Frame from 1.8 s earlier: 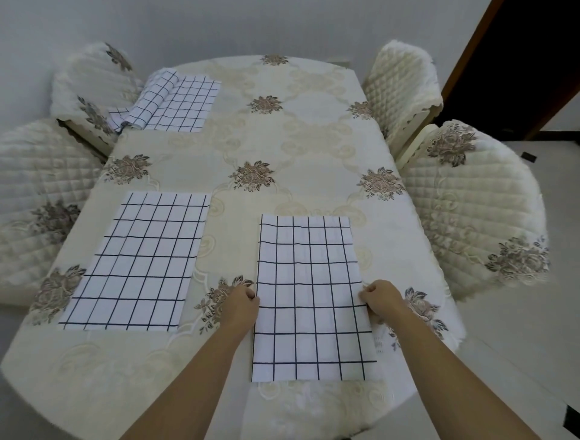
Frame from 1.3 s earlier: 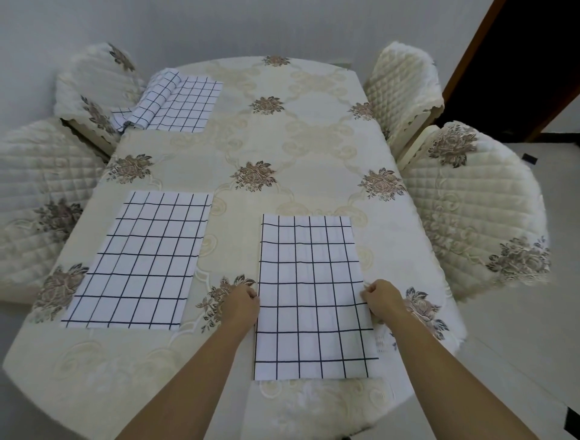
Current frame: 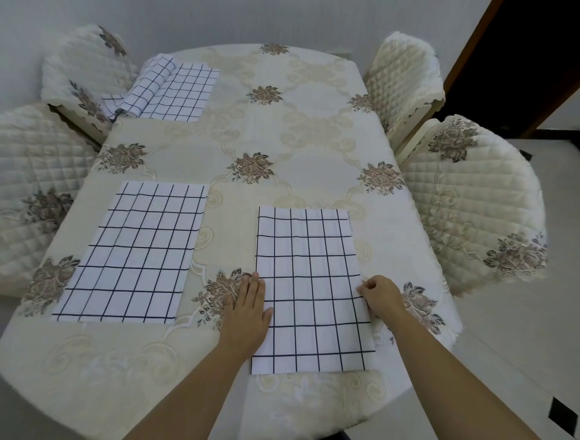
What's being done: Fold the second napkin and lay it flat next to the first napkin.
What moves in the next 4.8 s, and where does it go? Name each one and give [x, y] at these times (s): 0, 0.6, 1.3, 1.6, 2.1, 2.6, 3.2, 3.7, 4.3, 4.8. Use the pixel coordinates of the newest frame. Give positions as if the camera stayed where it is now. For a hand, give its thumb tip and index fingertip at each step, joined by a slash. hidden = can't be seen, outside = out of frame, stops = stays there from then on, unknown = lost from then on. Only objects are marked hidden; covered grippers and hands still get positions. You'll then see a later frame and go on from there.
left hand: [269, 307]/[260, 281] [269, 314]/[258, 302] [264, 304]/[260, 291] [263, 300]/[259, 278] [267, 300]/[260, 274] [268, 300]/[260, 275] [266, 299]/[261, 273] [266, 298]/[259, 274] [258, 293]/[258, 274] [266, 303]/[264, 287]
right hand: [359, 286]/[364, 292] [282, 284]/[275, 270] [248, 262]/[255, 237] [248, 249]/[255, 223] [253, 230]/[262, 206] [271, 223]/[283, 202] [260, 230]/[269, 207] [318, 222]/[331, 204] [316, 262]/[323, 240] [273, 306]/[278, 280]

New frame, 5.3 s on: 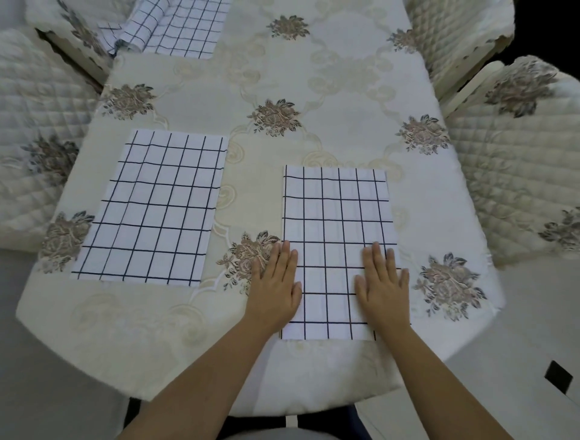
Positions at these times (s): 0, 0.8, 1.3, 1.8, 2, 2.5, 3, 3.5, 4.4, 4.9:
white napkin with black grid: [339, 247] [341, 249] [340, 250] [344, 252] [346, 252] [353, 245] [383, 229] [399, 207] [366, 208] [358, 212]
left hand: [295, 282]/[287, 259] [300, 304]/[299, 277] [281, 299]/[281, 276] [288, 280]/[284, 282] [293, 274]/[291, 277] [294, 266]/[307, 259] [329, 251]/[336, 237] [344, 227]/[347, 221] [311, 229]/[304, 223] [305, 235]/[295, 224]
right hand: [361, 275]/[369, 247] [357, 299]/[363, 269] [392, 295]/[398, 283] [392, 295]/[397, 301] [392, 295]/[392, 301] [404, 286]/[410, 286] [435, 271]/[444, 268] [446, 246]/[459, 243] [419, 247]/[431, 245] [408, 249]/[416, 252]

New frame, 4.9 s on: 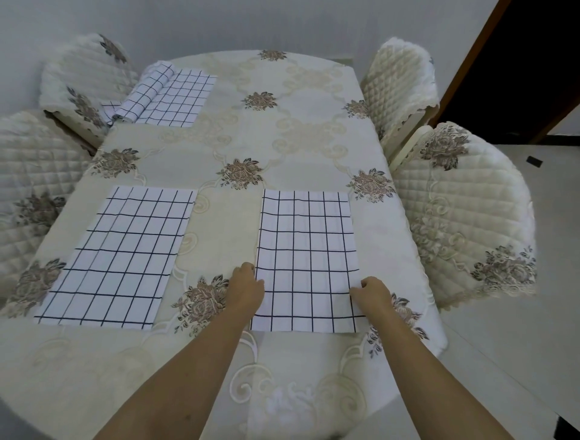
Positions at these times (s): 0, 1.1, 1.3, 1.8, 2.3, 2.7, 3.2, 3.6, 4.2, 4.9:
white napkin with black grid: [306, 256] [306, 255] [307, 256] [308, 258] [307, 261] [306, 266] [306, 269] [307, 265] [306, 256] [307, 255]
left hand: [258, 278]/[251, 268] [266, 299]/[260, 276] [268, 291]/[263, 282] [277, 261]/[271, 250] [265, 238]/[259, 216] [283, 220]/[277, 199] [278, 212]/[268, 190] [260, 215]/[252, 197] [259, 279]/[240, 252] [275, 320]/[247, 279]
right hand: [354, 290]/[358, 293] [353, 290]/[356, 268] [353, 282]/[352, 273] [290, 250]/[293, 226] [342, 228]/[346, 218] [292, 215]/[297, 196] [307, 208]/[313, 189] [347, 208]/[360, 192] [336, 277]/[356, 251] [324, 321]/[359, 277]

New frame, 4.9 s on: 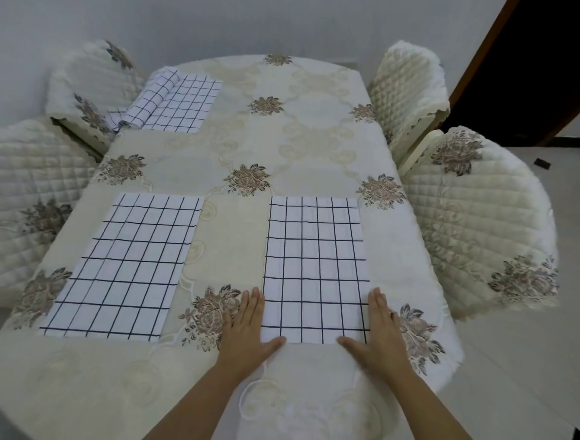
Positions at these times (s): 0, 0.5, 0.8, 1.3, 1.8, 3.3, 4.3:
left hand: [284, 332]/[255, 289] [285, 324]/[260, 287] [240, 302]/[232, 274] [154, 341]/[151, 282] [157, 340]/[155, 284] [165, 336]/[161, 282] [171, 335]/[166, 281]
right hand: [336, 333]/[371, 288] [336, 323]/[367, 282] [290, 303]/[317, 268] [145, 342]/[177, 288] [148, 341]/[174, 289] [158, 336]/[181, 291] [167, 334]/[189, 290]

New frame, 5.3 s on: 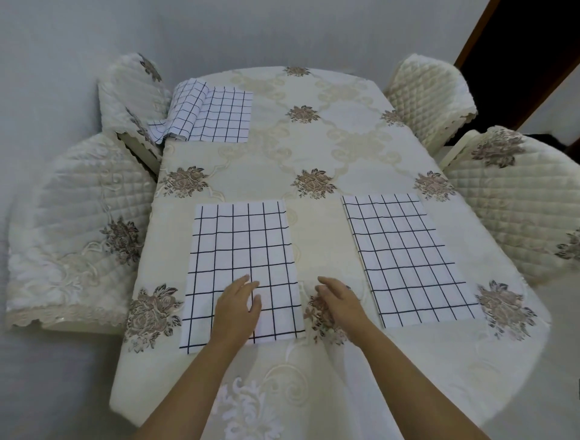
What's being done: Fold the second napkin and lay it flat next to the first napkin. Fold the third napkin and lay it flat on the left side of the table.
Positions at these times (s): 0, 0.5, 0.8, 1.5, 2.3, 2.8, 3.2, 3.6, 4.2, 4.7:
left hand: [260, 294]/[258, 279] [300, 298]/[317, 299] [413, 326]/[434, 329] outside outside outside [556, 76]/[565, 69] [488, 40]/[493, 33] [426, 12]/[430, 5] [371, 13]/[374, 5]
right hand: [318, 288]/[314, 279] [369, 287]/[359, 281] [486, 326]/[479, 317] outside outside outside outside [514, 28]/[513, 24] [437, 5]/[437, 1] [377, 2]/outside

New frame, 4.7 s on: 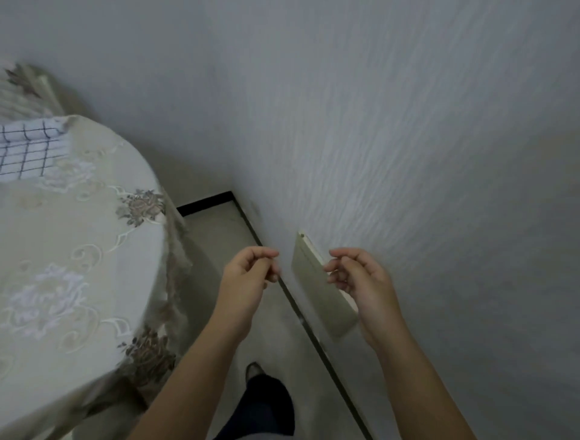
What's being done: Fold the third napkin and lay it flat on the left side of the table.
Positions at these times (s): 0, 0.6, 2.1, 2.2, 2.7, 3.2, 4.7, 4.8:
white napkin with black grid: [29, 149] [29, 149] [29, 149] [29, 149] outside [1, 155] [49, 220] [49, 222]
left hand: [263, 257]/[276, 251] [167, 150]/[175, 140] [35, 170]/[31, 169] [33, 169]/[28, 170] [34, 167]/[33, 163] [44, 182]/[48, 177] [84, 245]/[102, 263] [90, 245]/[108, 262]
right hand: [339, 256]/[325, 251] [206, 126]/[194, 121] [37, 153]/[26, 153] [35, 156]/[24, 158] [33, 163]/[25, 164] [38, 169]/[32, 173] [69, 204]/[67, 210] [70, 204]/[68, 210]

